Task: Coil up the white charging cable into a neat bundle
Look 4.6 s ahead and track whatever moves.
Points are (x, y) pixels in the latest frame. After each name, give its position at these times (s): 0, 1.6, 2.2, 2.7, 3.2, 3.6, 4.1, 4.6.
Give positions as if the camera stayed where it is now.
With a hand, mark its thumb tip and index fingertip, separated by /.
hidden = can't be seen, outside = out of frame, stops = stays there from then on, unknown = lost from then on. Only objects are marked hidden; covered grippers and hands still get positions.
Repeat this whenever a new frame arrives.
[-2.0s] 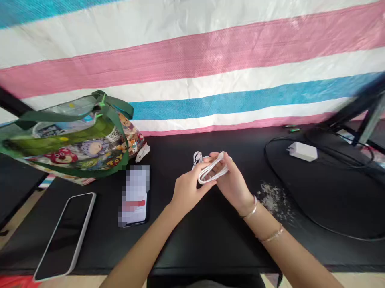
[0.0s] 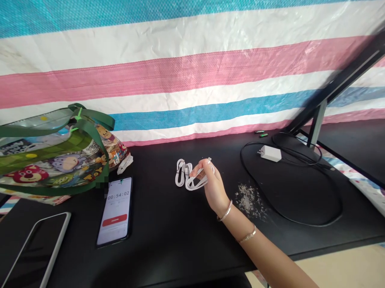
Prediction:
white charging cable: (199, 176) (199, 176) (200, 173) (185, 167) (181, 167) (183, 167) (181, 166) (178, 165)
black twist tie: hidden hidden hidden hidden hidden hidden (196, 160) (187, 168)
right hand: (203, 158)/(198, 170) (205, 157)/(199, 171) (205, 158)/(199, 166) (209, 154)/(206, 157) (205, 168)/(201, 166) (204, 166)/(203, 166) (198, 164)/(197, 169) (188, 171)/(188, 175)

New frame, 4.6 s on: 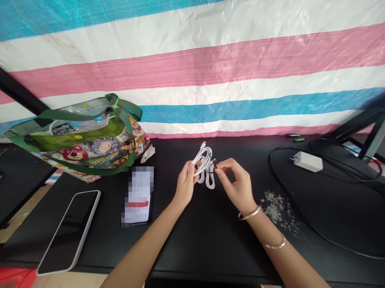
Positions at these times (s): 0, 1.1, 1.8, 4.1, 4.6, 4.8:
white charging cable: (202, 160) (207, 161) (203, 160) (209, 165) stops
black twist tie: (214, 164) (204, 174) (201, 174) hidden hidden hidden
left hand: (195, 160)/(201, 167) (203, 164)/(203, 174) (200, 160)/(199, 173) (206, 164)/(202, 178) stops
right hand: (215, 167)/(215, 172) (203, 174)/(199, 177) (204, 174)/(204, 174) unknown

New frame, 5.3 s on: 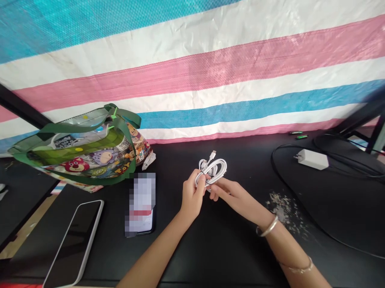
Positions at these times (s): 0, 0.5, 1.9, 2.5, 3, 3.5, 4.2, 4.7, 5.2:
white charging cable: (211, 171) (212, 171) (215, 171) (219, 177) (226, 181) (224, 181) (217, 176) (218, 177) (222, 180)
left hand: (206, 172)/(207, 183) (206, 174)/(209, 182) (204, 175)/(211, 179) (207, 175)/(216, 173) (214, 177)/(218, 171) (213, 175)/(223, 174) (207, 172)/(214, 174) (207, 173)/(215, 174) (211, 177)/(221, 177)
right hand: (208, 185)/(206, 192) (213, 182)/(208, 180) (227, 202)/(229, 208) (208, 178)/(212, 182) (216, 174)/(216, 186) (212, 178)/(217, 190) (210, 187)/(210, 183) (208, 191)/(210, 182) (213, 189)/(211, 187)

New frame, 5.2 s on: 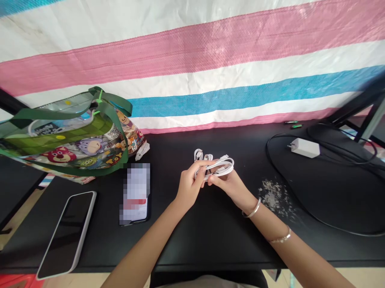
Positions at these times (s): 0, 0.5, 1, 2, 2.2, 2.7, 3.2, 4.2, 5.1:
white charging cable: (217, 168) (218, 168) (216, 170) (214, 172) (214, 171) (214, 169) (214, 169) (209, 173) (213, 172)
left hand: (206, 166)/(215, 166) (208, 168)/(218, 167) (210, 173)/(214, 170) (208, 171)/(215, 171) (206, 170)/(214, 169) (206, 169)/(214, 167) (206, 168)/(210, 168) (202, 168)/(205, 165) (204, 171)/(211, 169)
right hand: (207, 177)/(206, 176) (207, 173)/(208, 179) (201, 179)/(207, 175) (225, 161)/(210, 167) (223, 157)/(212, 167) (223, 158)/(213, 165) (224, 158)/(214, 166) (209, 172)/(209, 177) (210, 168)/(208, 171)

